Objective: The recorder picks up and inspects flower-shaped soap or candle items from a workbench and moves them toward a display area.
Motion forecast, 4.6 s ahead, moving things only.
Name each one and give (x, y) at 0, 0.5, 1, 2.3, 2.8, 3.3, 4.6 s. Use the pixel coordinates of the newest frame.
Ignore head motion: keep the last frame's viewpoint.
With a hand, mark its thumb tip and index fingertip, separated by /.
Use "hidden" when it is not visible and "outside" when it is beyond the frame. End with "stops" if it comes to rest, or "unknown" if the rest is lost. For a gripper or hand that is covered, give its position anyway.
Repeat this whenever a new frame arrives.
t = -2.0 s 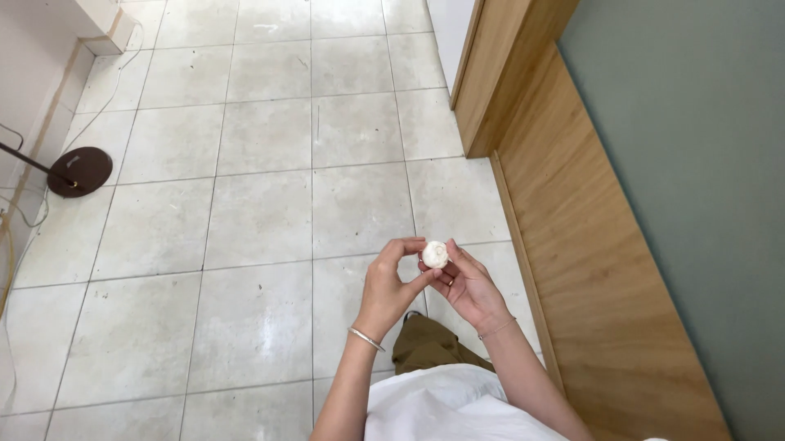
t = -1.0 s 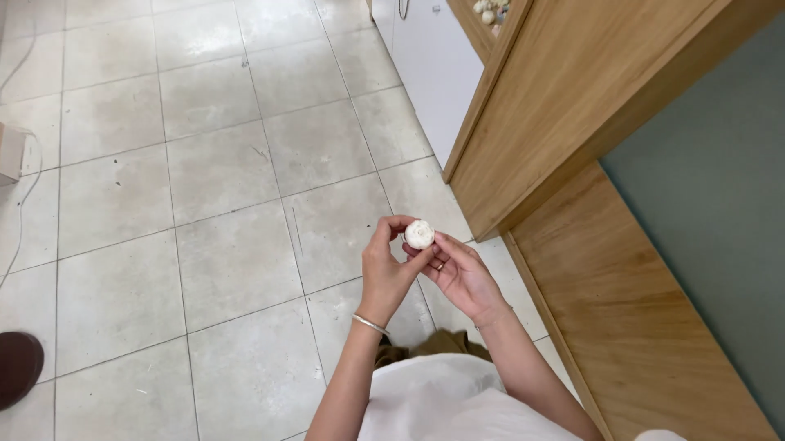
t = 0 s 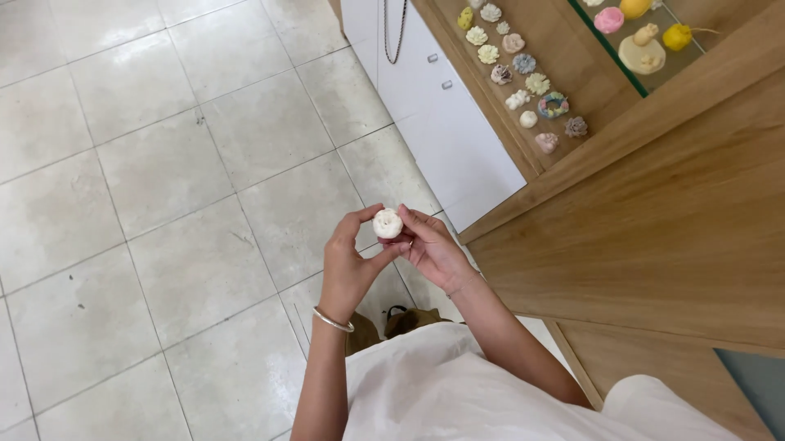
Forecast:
small round white candle: (388, 223) (341, 56) outside outside outside (457, 7) hidden
left hand: (403, 242)/(379, 209) (338, 59)/(335, 28) outside outside (451, 9)/outside (447, 15)/outside (435, 277)/(451, 292)
right hand: (406, 207)/(389, 218) (367, 61)/(355, 65) (380, 8)/(375, 6) outside unknown

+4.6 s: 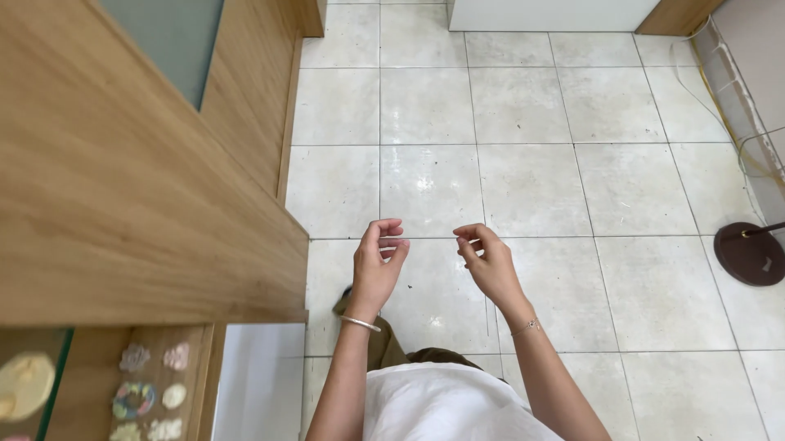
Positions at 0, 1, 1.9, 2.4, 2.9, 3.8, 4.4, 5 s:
left hand: (405, 242)/(398, 225) outside outside outside outside outside outside outside
right hand: (459, 239)/(454, 237) outside outside outside outside outside outside outside

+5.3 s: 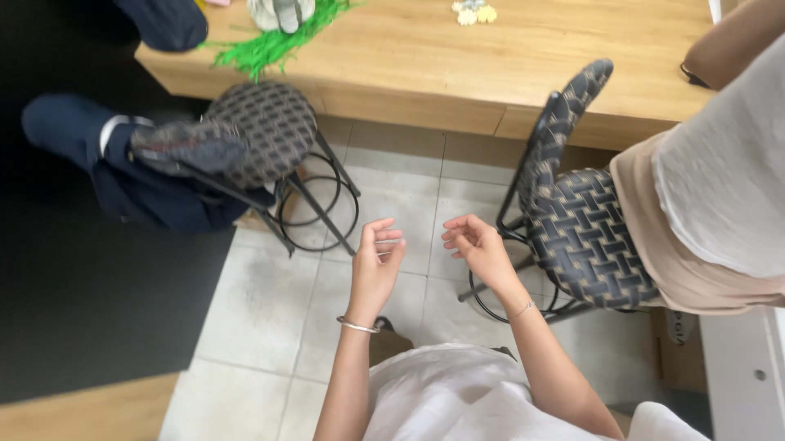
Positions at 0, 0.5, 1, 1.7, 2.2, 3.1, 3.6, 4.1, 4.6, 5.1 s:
cream daisy-shaped candle: (466, 17) (466, 17) (466, 17) (466, 17) (466, 15) outside outside outside outside outside
left hand: (402, 241)/(390, 220) (400, 121)/(398, 118) (424, 28)/(415, 18) outside outside outside outside outside outside outside
right hand: (457, 237)/(447, 229) (446, 117)/(442, 131) (452, 52)/(454, 48) (462, 19)/(476, 22) (455, 18)/(477, 15) outside outside outside outside outside

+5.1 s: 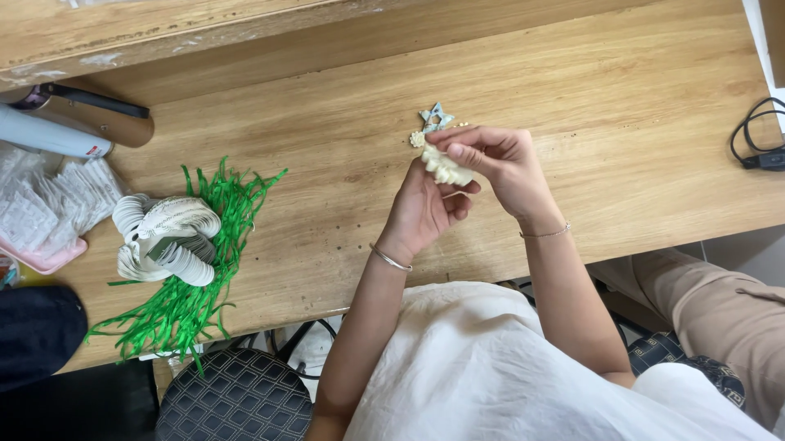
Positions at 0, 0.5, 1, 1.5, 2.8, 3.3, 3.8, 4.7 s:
cream daisy-shaped candle: (446, 165) (463, 162) (449, 169) (454, 176) (360, 236) outside outside outside
left hand: (421, 148)/(463, 164) (479, 183)/(448, 130) (477, 180)/(443, 141) (470, 197)/(441, 148) (402, 249)/(313, 212) (318, 421)/outside outside outside
right hand: (452, 149)/(442, 148) (474, 140)/(453, 140) (462, 152)/(431, 155) (481, 149)/(455, 154) (403, 192)/(358, 201) (288, 368)/(262, 423) outside outside

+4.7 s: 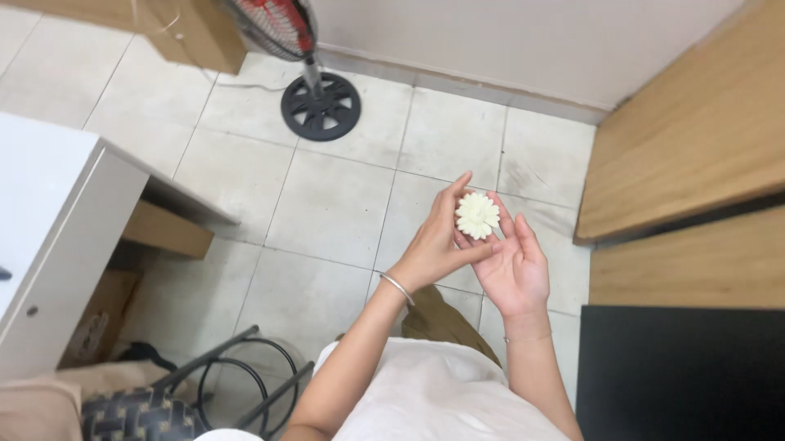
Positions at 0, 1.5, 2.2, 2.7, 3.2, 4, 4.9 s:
cream daisy-shaped candle: (477, 214) outside outside outside outside outside outside
left hand: (497, 249)/(466, 172) outside outside outside outside outside outside
right hand: (521, 217)/(489, 193) outside outside outside outside outside outside

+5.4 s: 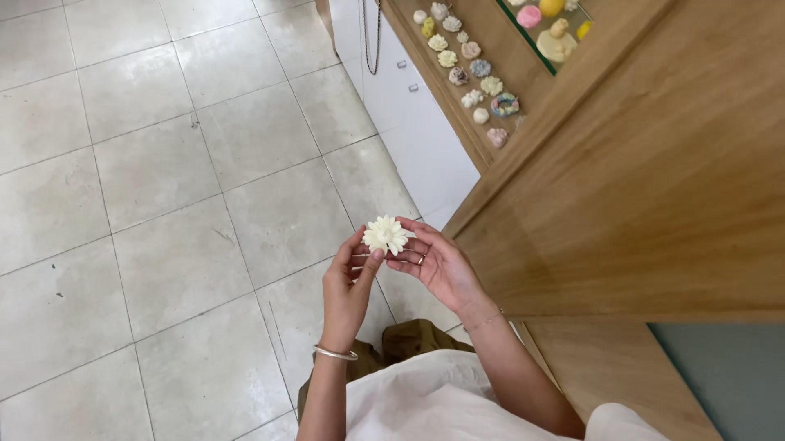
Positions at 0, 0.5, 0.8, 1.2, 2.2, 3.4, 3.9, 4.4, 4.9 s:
cream daisy-shaped candle: (385, 235) (346, 89) (324, 18) (376, 5) (414, 21) (418, 15) stops
left hand: (381, 253)/(367, 227) (338, 98)/(330, 71) (309, 16)/outside outside outside outside outside outside outside
right hand: (422, 230)/(397, 221) (375, 83)/(361, 83) (341, 19)/(337, 19) (386, 3)/(383, 4) (411, 22)/(415, 26) (414, 18)/(415, 19) outside/(399, 1) outside outside

